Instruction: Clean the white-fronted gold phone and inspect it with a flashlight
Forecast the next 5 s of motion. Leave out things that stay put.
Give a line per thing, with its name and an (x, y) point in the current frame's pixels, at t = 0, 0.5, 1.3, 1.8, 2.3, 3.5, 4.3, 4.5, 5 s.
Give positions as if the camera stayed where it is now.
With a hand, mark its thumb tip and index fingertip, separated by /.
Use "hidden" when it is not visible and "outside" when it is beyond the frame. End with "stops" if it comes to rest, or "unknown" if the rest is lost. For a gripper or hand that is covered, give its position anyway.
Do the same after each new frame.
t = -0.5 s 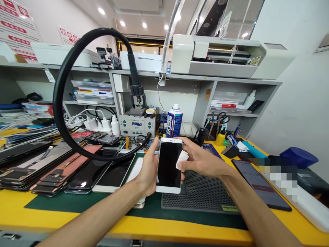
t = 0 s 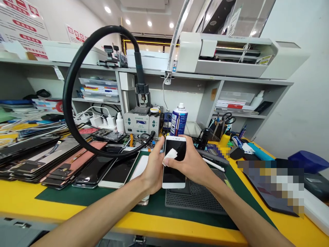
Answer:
white-fronted gold phone: (174, 162) (174, 165) (173, 165) (171, 160) (171, 160) (169, 158) stops
small white cleaning wipe: (170, 156) (167, 164) (185, 166) (172, 164) (165, 167) (181, 169) (166, 172) (167, 172) (182, 172)
left hand: (165, 138)/(184, 149) (168, 138)/(186, 148) (166, 139)/(184, 150) (162, 137)/(182, 145) (162, 136)/(182, 145) (160, 135)/(180, 145) (160, 135)/(178, 142) stops
right hand: (167, 160)/(176, 138) (164, 174)/(179, 134) (182, 175)/(178, 135) (168, 171)/(167, 149) (162, 175)/(167, 145) (175, 177)/(168, 154) (162, 181)/(167, 147) (163, 182)/(166, 146) (177, 183)/(169, 155)

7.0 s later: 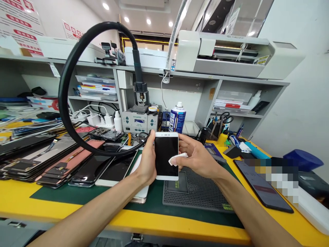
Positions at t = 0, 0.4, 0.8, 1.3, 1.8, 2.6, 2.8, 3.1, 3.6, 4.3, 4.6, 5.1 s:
white-fronted gold phone: (167, 156) (168, 159) (170, 162) (172, 163) (171, 164) (168, 160) (166, 157) (166, 156) (165, 155) stops
small white cleaning wipe: (177, 159) (180, 149) (184, 143) (184, 141) (181, 142) (174, 149) (172, 150) (171, 153) (170, 160) (171, 166) (171, 168) (167, 171)
left hand: (157, 132)/(173, 135) (160, 134)/(181, 146) (162, 135)/(185, 156) (165, 139)/(185, 154) (165, 139)/(182, 153) (160, 137)/(173, 141) (158, 134)/(172, 139) (156, 134)/(170, 139) (156, 133)/(170, 139) (155, 133)/(169, 141) (154, 133)/(171, 144) (154, 133)/(171, 144)
right hand: (171, 162)/(167, 135) (175, 151)/(172, 146) (178, 142)/(178, 150) (178, 138)/(180, 149) (174, 141)/(179, 147) (167, 148)/(170, 141) (165, 150)/(167, 147) (163, 153)/(163, 152) (164, 164)/(162, 153) (164, 171)/(161, 151) (164, 174)/(161, 152) (159, 179)/(163, 155)

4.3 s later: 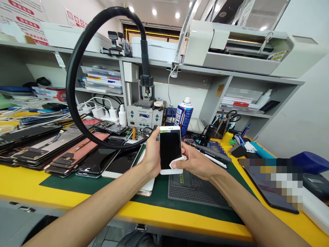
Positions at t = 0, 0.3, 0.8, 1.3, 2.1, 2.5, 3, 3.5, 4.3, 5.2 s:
white-fronted gold phone: (171, 150) (170, 149) (170, 150) (171, 149) (176, 152) (178, 156) (183, 159) (182, 161) (182, 163) (179, 157)
small white cleaning wipe: (178, 161) (178, 163) (174, 166) (172, 161) (176, 151) (179, 150) (185, 143) (188, 140) (185, 139) (174, 148)
left hand: (162, 128)/(176, 137) (161, 128)/(178, 139) (161, 128)/(178, 140) (161, 128)/(177, 137) (168, 131)/(182, 136) (173, 134)/(186, 140) (174, 135)/(194, 157) (176, 136)/(194, 159) (175, 136)/(193, 165) (170, 130)/(193, 141)
right hand: (171, 167)/(168, 146) (171, 170)/(168, 148) (167, 173)/(170, 150) (165, 166)/(169, 149) (171, 151)/(171, 146) (173, 149)/(175, 140) (179, 139)/(178, 143) (181, 136)/(181, 147) (177, 136)/(176, 148) (169, 149)/(173, 144)

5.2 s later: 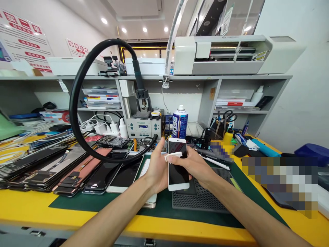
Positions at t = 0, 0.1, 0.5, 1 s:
white-fronted gold phone: (178, 165) (177, 162) (172, 157) (169, 156)
small white cleaning wipe: (173, 156) (172, 158) (168, 166) (167, 174)
left hand: (167, 139)/(190, 147) (166, 138)/(188, 147) (162, 137)/(181, 144) (157, 135)/(175, 143)
right hand: (167, 158)/(172, 151) (166, 160)/(171, 153) (163, 173)/(168, 159) (161, 181)/(166, 162)

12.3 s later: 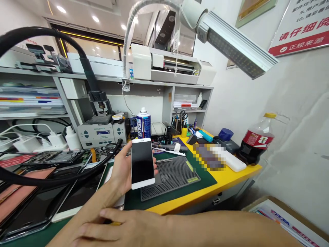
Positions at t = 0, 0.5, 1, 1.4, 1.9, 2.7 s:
white-fronted gold phone: (142, 163) (144, 159) (142, 153) (140, 151) (143, 159) (145, 159)
left hand: (137, 143)/(155, 151) (137, 145)/(153, 149) (135, 139)/(149, 139) (138, 139)/(143, 143) (146, 147)/(142, 136) (148, 151)/(144, 132)

